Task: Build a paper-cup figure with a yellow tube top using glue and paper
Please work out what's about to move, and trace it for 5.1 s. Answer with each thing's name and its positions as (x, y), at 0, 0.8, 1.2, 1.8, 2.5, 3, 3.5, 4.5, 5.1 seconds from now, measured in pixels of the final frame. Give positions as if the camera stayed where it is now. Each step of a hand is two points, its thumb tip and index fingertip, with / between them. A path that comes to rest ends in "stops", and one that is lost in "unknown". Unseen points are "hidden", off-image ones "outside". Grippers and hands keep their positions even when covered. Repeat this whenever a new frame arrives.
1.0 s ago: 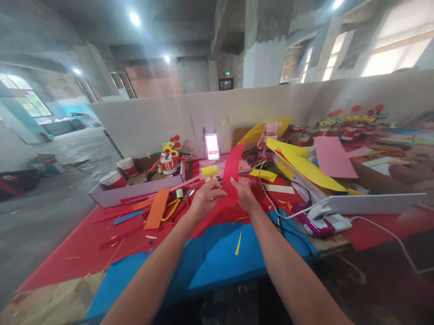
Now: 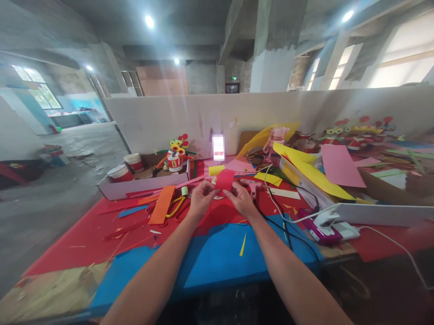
red paper strip: (225, 180) (206, 181) (209, 184) (210, 187) (210, 186) (211, 187) (211, 187) (214, 189) (214, 189)
left hand: (222, 191)/(215, 190) (215, 188)/(215, 186) (213, 185)/(213, 195) (227, 198)/(217, 207) (222, 193)/(218, 206) (223, 194)/(218, 207) (222, 194)/(219, 206) (226, 199)/(219, 210) (228, 202)/(225, 205)
right hand: (224, 191)/(222, 189) (223, 188)/(223, 191) (225, 186)/(224, 191) (226, 185)/(225, 194) stops

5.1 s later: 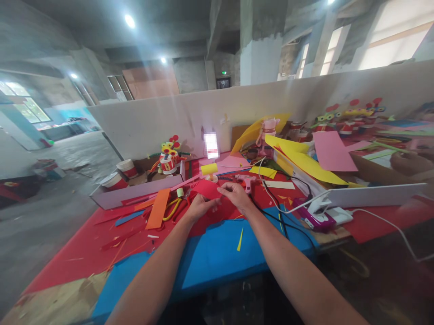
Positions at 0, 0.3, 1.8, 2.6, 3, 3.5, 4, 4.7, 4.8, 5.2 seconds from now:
red paper strip: (207, 189) (213, 187) (227, 199) (217, 191) (203, 193) (212, 195) (204, 168) (223, 164) (228, 164) (209, 166)
scissors with red and yellow handles: (176, 206) (176, 206) (201, 223) (211, 210) (195, 214) (189, 213) (189, 195) (204, 194) stops
left hand: (222, 200)/(220, 203) (211, 204)/(210, 204) (204, 240)/(204, 224) (205, 222)/(209, 211) (187, 227)/(193, 214) (183, 222)/(188, 214) (191, 202)/(200, 191) (201, 202)/(205, 195) (199, 200)/(203, 194) (202, 200)/(205, 191)
right hand: (217, 189)/(220, 194) (218, 189)/(218, 189) (232, 198)/(234, 197) (227, 192)/(230, 188) (212, 198)/(212, 192) (205, 185)/(208, 184) (216, 180)/(221, 179) (230, 170)/(231, 174) (230, 169)/(232, 174) (220, 175)/(222, 178)

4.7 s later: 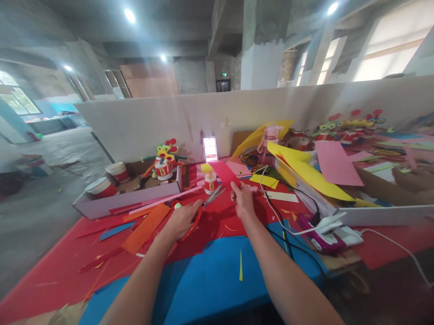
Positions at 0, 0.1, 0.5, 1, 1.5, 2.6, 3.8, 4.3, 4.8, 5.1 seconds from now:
red paper strip: (225, 174) (230, 175) (209, 177) (208, 178) (208, 177) (193, 193) stops
scissors with red and yellow handles: (203, 206) (202, 204) (204, 203) (203, 203) (204, 203) (204, 203) (192, 198) (189, 198) (202, 201) (203, 203)
small red paper piece: hidden hidden hidden hidden hidden (225, 193) (206, 210) (204, 214) (229, 180) (225, 180)
left hand: (199, 215)/(203, 207) (197, 214)/(201, 206) (200, 214)/(204, 202) (197, 214)/(204, 203) (198, 214)/(203, 206) (195, 213)/(202, 203) (204, 206)/(200, 193) (201, 205)/(198, 192) (196, 212)/(200, 203) (195, 215)/(202, 206)
right hand: (232, 181)/(233, 185) (232, 181)/(233, 185) (221, 187)/(223, 189) (219, 189)/(220, 191) (220, 188)/(221, 190) (219, 190)/(220, 191) (205, 205)/(208, 204) (202, 205)/(206, 209) (229, 182)/(230, 188) (227, 184)/(226, 190)

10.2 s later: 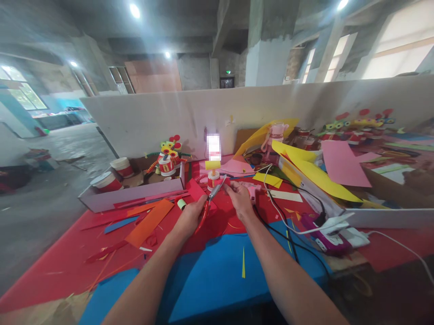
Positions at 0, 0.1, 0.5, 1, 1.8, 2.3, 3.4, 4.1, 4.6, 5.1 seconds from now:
scissors with red and yellow handles: (209, 199) (207, 197) (199, 190) (209, 197) (208, 198) (208, 196) (209, 200) stops

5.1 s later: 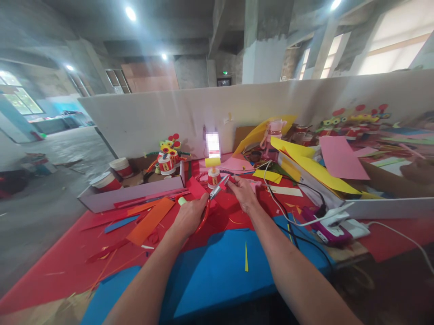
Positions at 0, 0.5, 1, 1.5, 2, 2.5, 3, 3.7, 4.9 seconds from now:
scissors with red and yellow handles: (210, 197) (209, 198) (209, 197) (208, 197) (208, 198) (207, 197) (206, 198) (207, 211) (213, 217)
small red paper piece: (228, 181) (229, 181) (230, 181) (229, 183) (227, 186) (228, 186) (232, 185) (239, 176) (231, 182)
left hand: (202, 208)/(206, 204) (203, 209)/(206, 205) (201, 208)/(205, 202) (201, 207)/(204, 202) (201, 207)/(205, 201) (200, 206)/(203, 204) (199, 206)/(202, 205) (194, 215)/(206, 211) (203, 199)/(214, 194)
right hand: (225, 180)/(225, 181) (227, 178)/(229, 182) (224, 181)/(225, 184) (226, 180)/(227, 183) (227, 187)/(224, 185) (227, 186)/(225, 186) (227, 184)/(226, 184) (237, 175)/(241, 175) (227, 181)/(232, 181)

